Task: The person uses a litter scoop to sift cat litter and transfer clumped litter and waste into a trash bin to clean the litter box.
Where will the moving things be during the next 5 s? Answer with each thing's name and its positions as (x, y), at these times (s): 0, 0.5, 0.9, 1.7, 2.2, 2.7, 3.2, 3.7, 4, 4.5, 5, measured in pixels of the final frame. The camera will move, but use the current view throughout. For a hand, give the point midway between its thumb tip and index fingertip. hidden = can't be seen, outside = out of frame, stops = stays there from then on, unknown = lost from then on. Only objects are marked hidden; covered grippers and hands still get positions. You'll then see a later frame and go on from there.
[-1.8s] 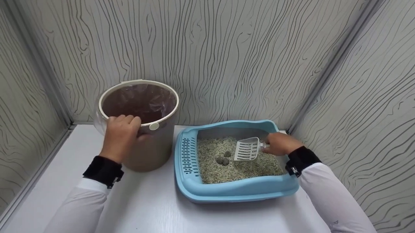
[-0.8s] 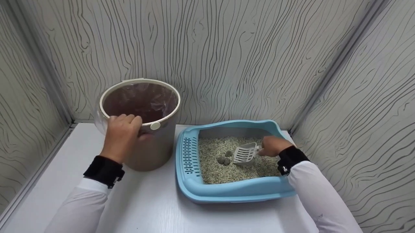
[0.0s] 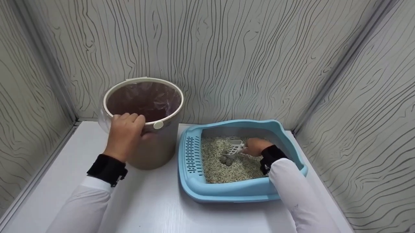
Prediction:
white slotted litter scoop: (235, 149) (235, 147) (236, 141) (241, 136) (242, 132) (243, 130) (243, 131) (242, 134) (240, 137) (239, 141) (238, 142)
small gray litter clump: hidden hidden hidden hidden (237, 136) (240, 130) (238, 135) (236, 140) (234, 143) hidden hidden
right hand: (248, 157) (251, 152) (260, 151) (271, 150) (270, 150) (270, 150) (271, 152) (270, 153) (268, 154) (268, 156) (266, 158)

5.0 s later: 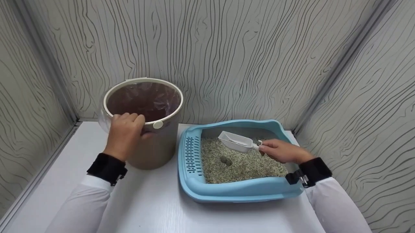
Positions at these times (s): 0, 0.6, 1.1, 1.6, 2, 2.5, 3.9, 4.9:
white slotted litter scoop: (237, 142) (237, 137) (237, 138) (236, 140) (237, 137) (222, 117) (164, 91) (212, 109)
small gray litter clump: hidden (231, 144) (232, 145) (232, 144) (231, 141) (216, 121) hidden hidden
right hand: (266, 157) (264, 154) (264, 154) (264, 156) (264, 153) (251, 134) (191, 107) (240, 131)

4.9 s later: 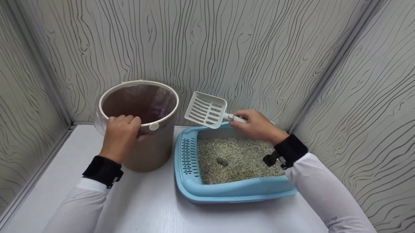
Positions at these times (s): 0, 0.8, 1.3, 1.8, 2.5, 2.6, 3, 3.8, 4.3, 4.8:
white slotted litter scoop: (207, 110) (249, 155) (241, 160) (234, 157) (234, 142) (235, 139) (236, 131) (235, 137) (235, 141) (237, 141)
small gray litter clump: (224, 163) (224, 163) (224, 163) (224, 163) (228, 144) (229, 141) (229, 132) (230, 143) (231, 146) (233, 145)
right hand: (236, 131) (273, 155) (264, 160) (254, 163) (262, 153) (263, 151) (262, 149) (264, 151) (262, 157) (263, 156)

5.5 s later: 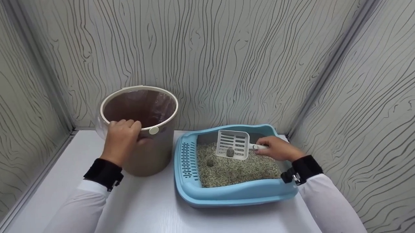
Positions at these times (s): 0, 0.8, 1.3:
white slotted litter scoop: (234, 145) (231, 139) (201, 108)
small gray litter clump: (230, 153) (226, 146) (198, 115)
right hand: (262, 158) (264, 150) (233, 123)

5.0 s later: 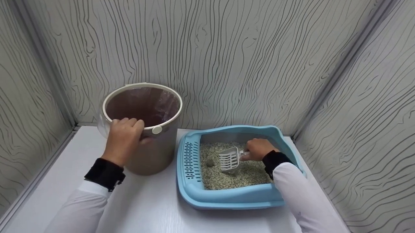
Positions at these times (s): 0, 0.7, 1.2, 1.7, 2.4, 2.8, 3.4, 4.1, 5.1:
white slotted litter scoop: (230, 159) (212, 162) (218, 160) (232, 144) (235, 134) (235, 131) (236, 135) (232, 147) (231, 146)
small gray litter clump: (210, 163) (203, 165) (212, 162) (228, 146) (234, 137) (241, 137) (242, 141) (240, 155) (237, 153)
right hand: (251, 163) (228, 167) (237, 162) (255, 154) (259, 152) (257, 150) (261, 150) (261, 158) (259, 158)

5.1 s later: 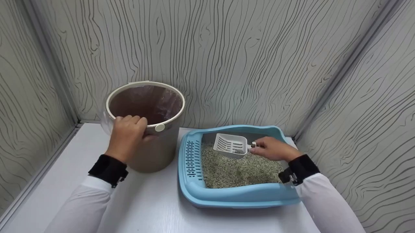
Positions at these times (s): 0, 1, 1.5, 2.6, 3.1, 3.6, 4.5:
white slotted litter scoop: (232, 146) (232, 144) (231, 148) (231, 137) (215, 115) (179, 94) (170, 89)
small gray litter clump: (239, 152) (238, 151) (236, 150) (225, 131) (210, 111) (178, 88) hidden
right hand: (260, 157) (258, 157) (257, 159) (257, 151) (243, 131) (205, 110) (199, 105)

